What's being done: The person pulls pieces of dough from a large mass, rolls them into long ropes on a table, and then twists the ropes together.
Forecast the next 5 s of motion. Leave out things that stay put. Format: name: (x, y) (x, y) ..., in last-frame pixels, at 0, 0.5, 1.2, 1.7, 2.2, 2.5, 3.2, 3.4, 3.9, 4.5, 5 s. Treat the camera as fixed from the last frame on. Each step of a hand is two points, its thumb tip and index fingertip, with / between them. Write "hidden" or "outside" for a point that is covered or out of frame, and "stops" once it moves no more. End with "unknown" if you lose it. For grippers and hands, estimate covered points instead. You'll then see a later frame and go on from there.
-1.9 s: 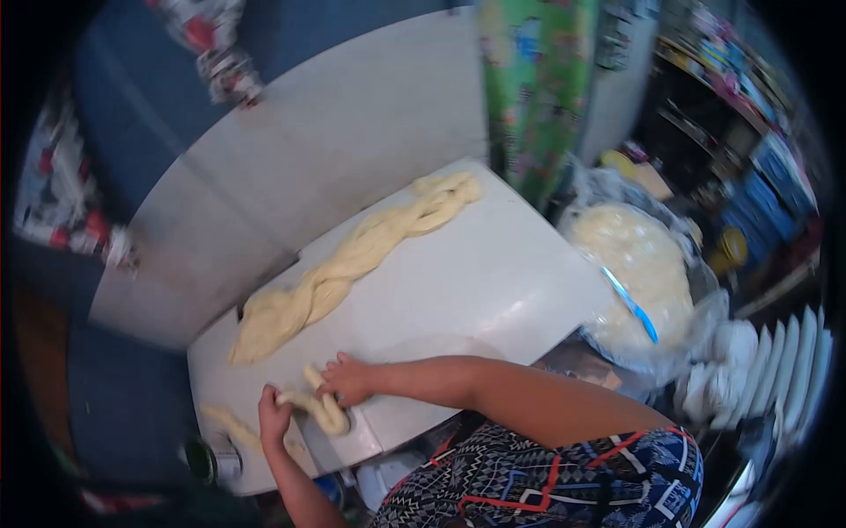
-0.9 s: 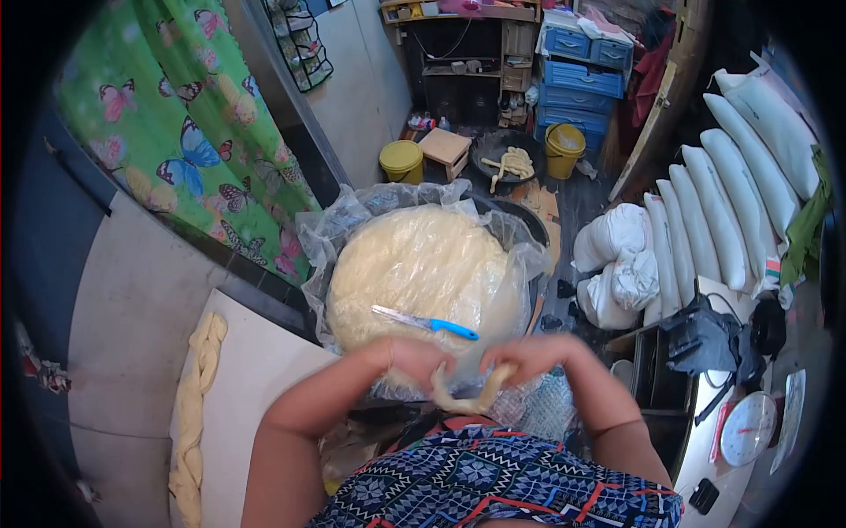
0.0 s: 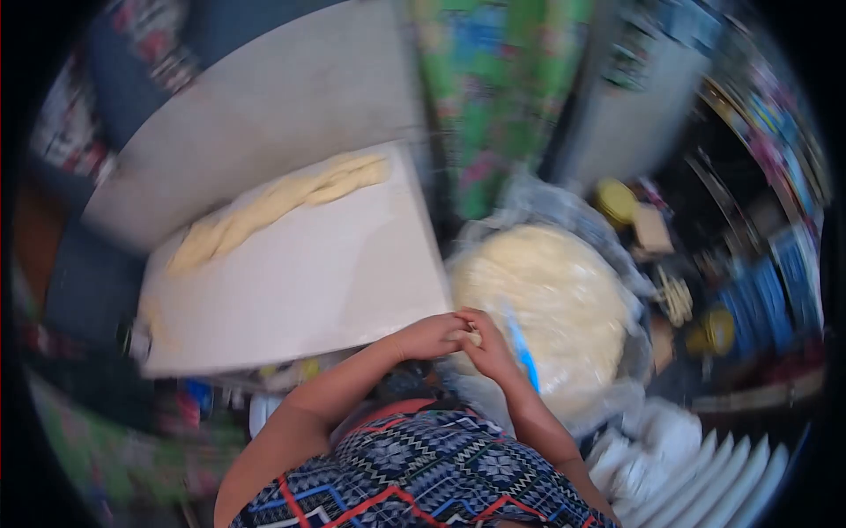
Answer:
long dough strip: (155, 321) (155, 321) (130, 301) (188, 323) (242, 315) (258, 317) (286, 319) (282, 320) (222, 324) (199, 332) (185, 337)
left hand: (460, 345)/(471, 331) (219, 335)/(212, 325) (142, 302)/(136, 295) (166, 329)/(171, 312) (235, 326)/(239, 305) (272, 331)/(282, 305) (420, 323)/(414, 278) (423, 324)/(419, 279) (396, 327)/(402, 295) (190, 337)/(183, 338) (179, 333)/(171, 330)
right hand: (458, 336)/(457, 315) (281, 354)/(270, 328) (200, 303)/(208, 298) (253, 305)/(278, 283) (323, 320)/(316, 298) (350, 310)/(354, 293) (412, 309)/(413, 289) (364, 292)/(356, 268) (254, 347)/(235, 323) (211, 348)/(194, 325) (200, 357)/(189, 330)

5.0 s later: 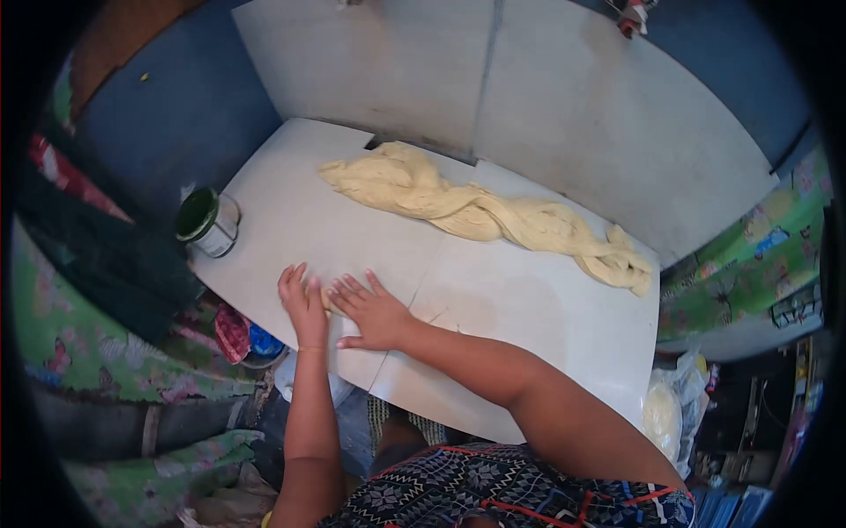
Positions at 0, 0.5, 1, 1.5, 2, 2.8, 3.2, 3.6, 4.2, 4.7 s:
long dough strip: (333, 305) (481, 367) (512, 384) (502, 380) (485, 371) (493, 374) (474, 363) (439, 343) (418, 334) (424, 331)
left hand: (314, 281)/(300, 264) (433, 336)/(425, 306) (575, 450)/(586, 431) (574, 442)/(585, 428) (552, 428)/(553, 409) (523, 423)/(527, 404) (497, 418)/(505, 391) (469, 402)/(479, 376) (444, 382)/(458, 362) (402, 360)/(407, 333)
right hand: (341, 344)/(335, 289) (558, 399)/(579, 365) (583, 383)/(597, 353) (554, 386)/(561, 355) (530, 380)/(530, 349) (499, 350)/(512, 316) (498, 320)/(516, 288) (470, 317)/(488, 283) (429, 321)/(434, 284) (426, 271)/(446, 238)

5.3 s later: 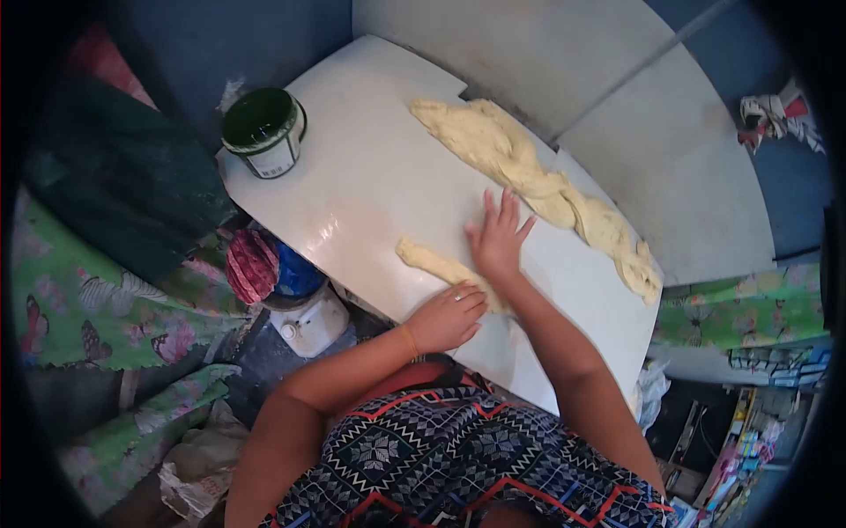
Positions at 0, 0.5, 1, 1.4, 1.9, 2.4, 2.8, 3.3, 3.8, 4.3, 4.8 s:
long dough strip: (478, 286) (477, 285) (451, 273) (405, 261) (487, 282) (534, 322) (545, 334) (549, 342) (553, 345) (555, 351) (567, 365)
left hand: (475, 330)/(484, 305) (449, 312)/(447, 279) (435, 304)/(432, 272) (434, 306)/(432, 276) (442, 273)/(437, 261) (526, 279)/(542, 250) (536, 267)/(558, 247) (553, 282)/(567, 259) (568, 315)/(587, 300) (585, 338)/(602, 325) (595, 351)/(608, 338)
right hand: (459, 233)/(474, 201) (431, 201)/(446, 167) (396, 191)/(403, 157) (368, 216)/(365, 179) (448, 190)/(462, 160) (476, 333)/(482, 305) (486, 338)/(492, 315) (487, 348)/(496, 326) (517, 371)/(528, 352) (540, 384)/(550, 367) (562, 401)/(567, 385)

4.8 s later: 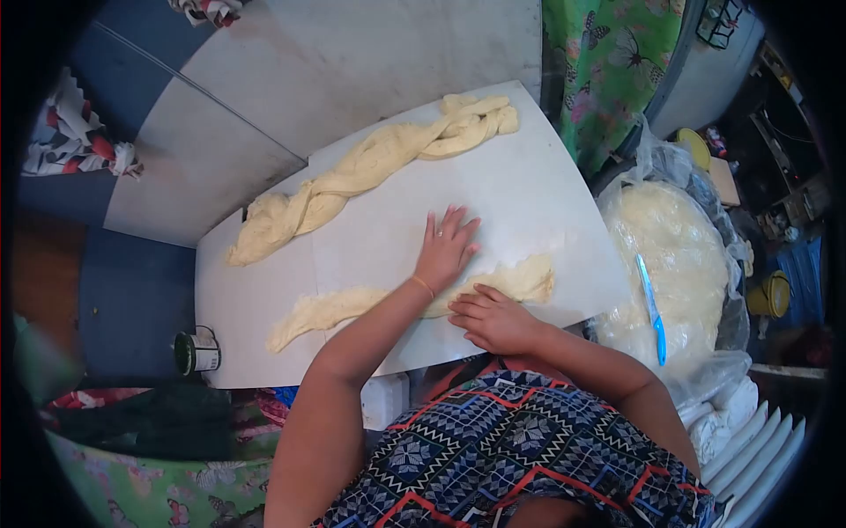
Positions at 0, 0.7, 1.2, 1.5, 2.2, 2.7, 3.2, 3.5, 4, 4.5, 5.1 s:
long dough strip: (434, 304) (428, 301) (424, 302) (403, 306) (393, 307) (399, 305) (388, 305) (383, 308) (376, 307) (365, 305) (352, 305)
left hand: (475, 250)/(476, 223) (495, 240)/(488, 218) (564, 319)/(560, 287) (552, 288)/(544, 281) (537, 297)/(530, 284) (521, 304)/(506, 295) (478, 296)/(469, 292) (492, 302)/(473, 290) (465, 305)/(453, 302) (443, 307)/(435, 300) (402, 295)/(389, 289)
right hand: (469, 338)/(453, 320) (540, 316)/(528, 299) (505, 232)/(501, 193) (570, 263)/(542, 243) (543, 279)/(517, 276) (525, 283)/(519, 274) (491, 264)/(485, 259) (490, 288)/(480, 283) (466, 282)/(463, 277) (449, 272)/(450, 264) (424, 236)/(423, 229)

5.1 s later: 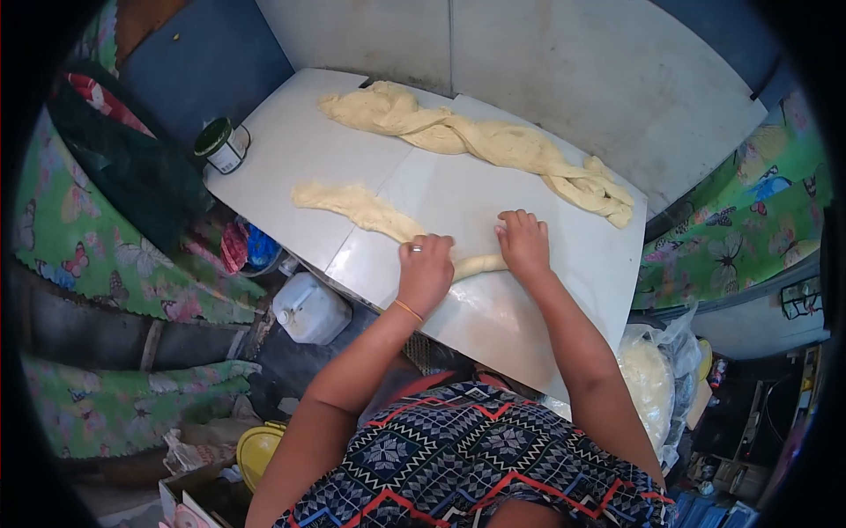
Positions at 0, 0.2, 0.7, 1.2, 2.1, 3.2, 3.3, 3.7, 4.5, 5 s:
left hand: (451, 259)/(445, 246) (452, 287)/(452, 270) (443, 274)/(446, 252) (430, 327)/(444, 307) (435, 335)/(459, 313) (431, 318)/(449, 296) (442, 326)/(460, 308) (452, 293)/(465, 278) (430, 283)/(430, 263) (417, 267)/(416, 250)
right hand: (504, 234)/(506, 229) (484, 285)/(480, 272) (463, 274)/(467, 243) (492, 309)/(495, 295) (476, 246)/(499, 221) (476, 318)/(484, 299) (476, 328)/(485, 309) (482, 294)/(487, 274) (480, 282)/(480, 266) (462, 267)/(463, 249)

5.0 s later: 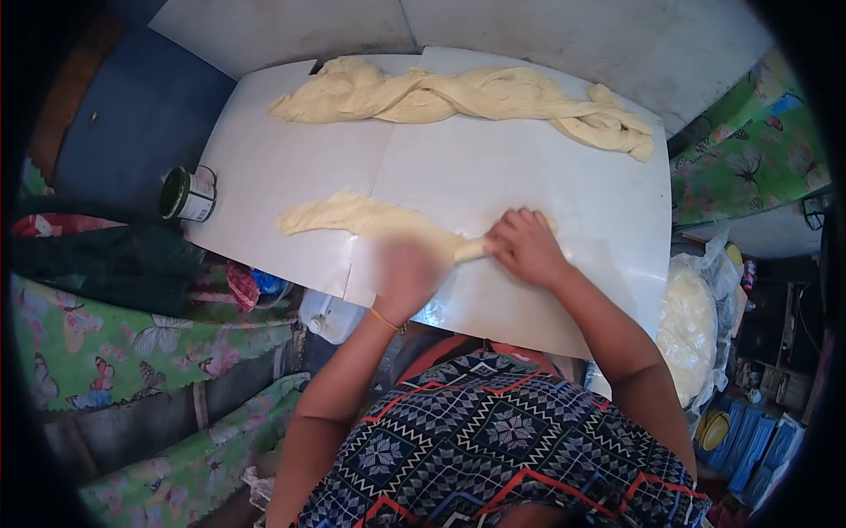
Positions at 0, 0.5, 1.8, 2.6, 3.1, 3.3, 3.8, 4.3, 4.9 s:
long dough strip: (423, 231) (412, 226) (377, 203) (390, 203) (375, 209) (370, 195) (356, 191) (361, 204) (345, 201)
left hand: (440, 266)/(434, 248) (430, 261)/(423, 242) (395, 229)/(399, 211) (368, 212)/(363, 199) (366, 227)/(358, 217) (341, 203)/(333, 197) (332, 212)/(324, 198) (341, 237)/(332, 228) (326, 229)/(315, 218)
right hand: (490, 254)/(485, 233) (467, 224)/(474, 212) (412, 226)/(410, 213) (404, 191)/(419, 181) (391, 214)/(397, 200) (378, 172)/(389, 163) (370, 166)/(370, 157) (367, 209)/(363, 188) (346, 212)/(347, 197)

